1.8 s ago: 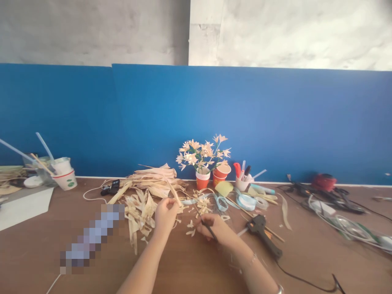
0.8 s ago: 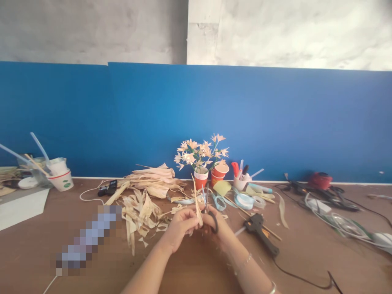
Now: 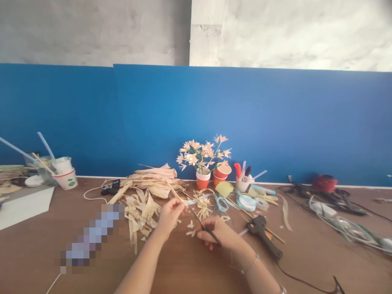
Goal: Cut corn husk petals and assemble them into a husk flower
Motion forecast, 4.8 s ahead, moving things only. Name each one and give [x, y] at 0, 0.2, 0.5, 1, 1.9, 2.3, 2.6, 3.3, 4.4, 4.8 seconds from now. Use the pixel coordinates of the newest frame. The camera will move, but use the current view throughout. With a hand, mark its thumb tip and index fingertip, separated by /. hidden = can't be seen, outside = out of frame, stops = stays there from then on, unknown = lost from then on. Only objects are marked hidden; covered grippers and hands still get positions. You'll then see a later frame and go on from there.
right hand: [196, 236]/[198, 236] [196, 235]/[197, 239] [197, 237]/[198, 239] [199, 238]/[199, 243] [198, 241]/[199, 245] [197, 240]/[198, 244] [195, 237]/[198, 242] [190, 236]/[196, 239] stops

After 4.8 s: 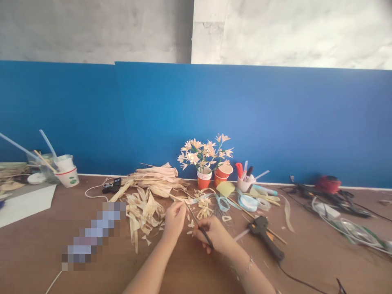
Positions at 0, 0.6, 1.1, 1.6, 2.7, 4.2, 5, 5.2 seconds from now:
left hand: [184, 205]/[187, 214] [182, 207]/[183, 215] [185, 209]/[185, 219] [185, 209]/[186, 217] [186, 204]/[192, 208] [184, 204]/[190, 206] [190, 208]/[197, 207] [190, 208]/[196, 209]
right hand: [190, 234]/[195, 238] [201, 236]/[204, 243] [199, 237]/[202, 243] [198, 236]/[200, 241] [194, 231]/[196, 235] [199, 228]/[195, 227] [200, 226]/[196, 228] [199, 227]/[196, 230]

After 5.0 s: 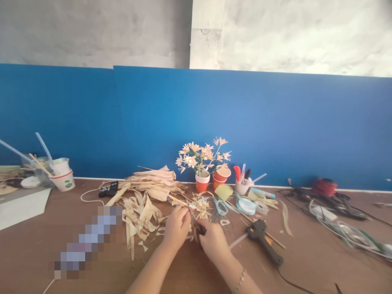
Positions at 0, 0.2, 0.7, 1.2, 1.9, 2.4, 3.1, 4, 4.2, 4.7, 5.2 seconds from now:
black-handled scissors: [197, 226] [197, 228] [203, 229] [215, 220] [215, 221] [208, 228] [199, 235] [139, 238] stops
left hand: [188, 212]/[195, 211] [188, 212]/[194, 213] [178, 210]/[179, 218] [198, 223]/[198, 233] unknown
right hand: [198, 230]/[194, 233] [197, 232]/[194, 235] [194, 226]/[196, 230] [202, 214]/[205, 210] [207, 212]/[209, 209] [201, 221]/[200, 212] [197, 230]/[195, 218] [198, 234]/[196, 238] [200, 230]/[197, 234] [197, 225]/[197, 230] [201, 224]/[198, 226]

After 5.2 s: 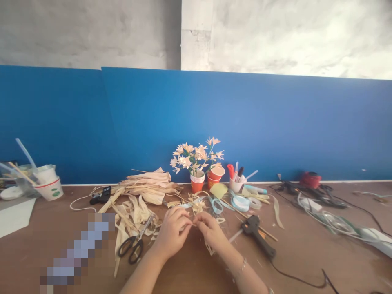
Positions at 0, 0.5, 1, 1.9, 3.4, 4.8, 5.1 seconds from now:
small husk petal: [193, 225] [192, 223] [190, 220] [191, 239] stops
left hand: [188, 223]/[192, 227] [187, 223]/[189, 228] [185, 221]/[187, 225] [179, 227]/[182, 230] [187, 224]/[188, 230] [177, 228]/[181, 232] [182, 230]/[183, 234]

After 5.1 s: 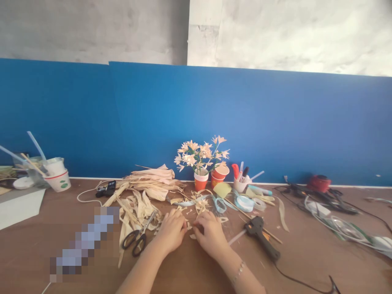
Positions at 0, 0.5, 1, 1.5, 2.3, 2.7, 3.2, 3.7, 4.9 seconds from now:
small husk petal: [189, 228] [191, 223] [193, 219] [194, 220] [196, 219] [193, 245] stops
small husk petal: hidden hidden hidden hidden hidden hidden [190, 226] [195, 222] [189, 215]
left hand: [184, 227]/[185, 230] [187, 221]/[189, 225] [190, 218]/[191, 227] [190, 221]/[192, 227] [190, 218]/[191, 223] [184, 222]/[183, 224] [185, 226]/[188, 228] [190, 223]/[194, 224] [186, 217]/[188, 221]
right hand: [198, 228]/[194, 228] [195, 221]/[195, 226] [198, 218]/[197, 223] [197, 220]/[196, 226] [198, 218]/[198, 224] [198, 226]/[198, 234] [198, 228]/[193, 228] [197, 219]/[198, 226] [206, 218]/[206, 222]

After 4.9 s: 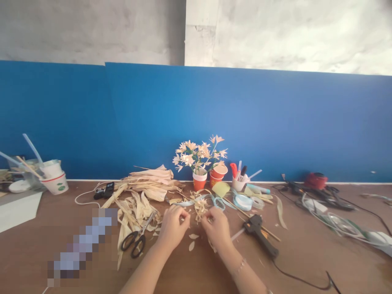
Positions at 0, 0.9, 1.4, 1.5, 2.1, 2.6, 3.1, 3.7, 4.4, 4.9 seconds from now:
small husk petal: [188, 215] [189, 219] [193, 221] [194, 220] [190, 235] stops
small husk petal: hidden hidden hidden hidden [188, 225] [191, 223] [196, 220] [195, 220] [194, 215] hidden
left hand: [186, 216]/[187, 221] [187, 220]/[189, 225] [190, 220]/[190, 227] [189, 219]/[189, 226] [183, 225]/[189, 223] [186, 221]/[189, 224] [192, 221]/[195, 224] [189, 220]/[191, 225] [188, 218]/[190, 222] [182, 221]/[185, 222]
right hand: [205, 217]/[205, 222] [203, 219]/[202, 224] [198, 221]/[198, 225] [200, 219]/[199, 224] [206, 217]/[204, 221] [198, 222]/[194, 223] [199, 217]/[199, 224] [200, 220]/[200, 227] [198, 218]/[196, 223] [196, 224]/[194, 231]

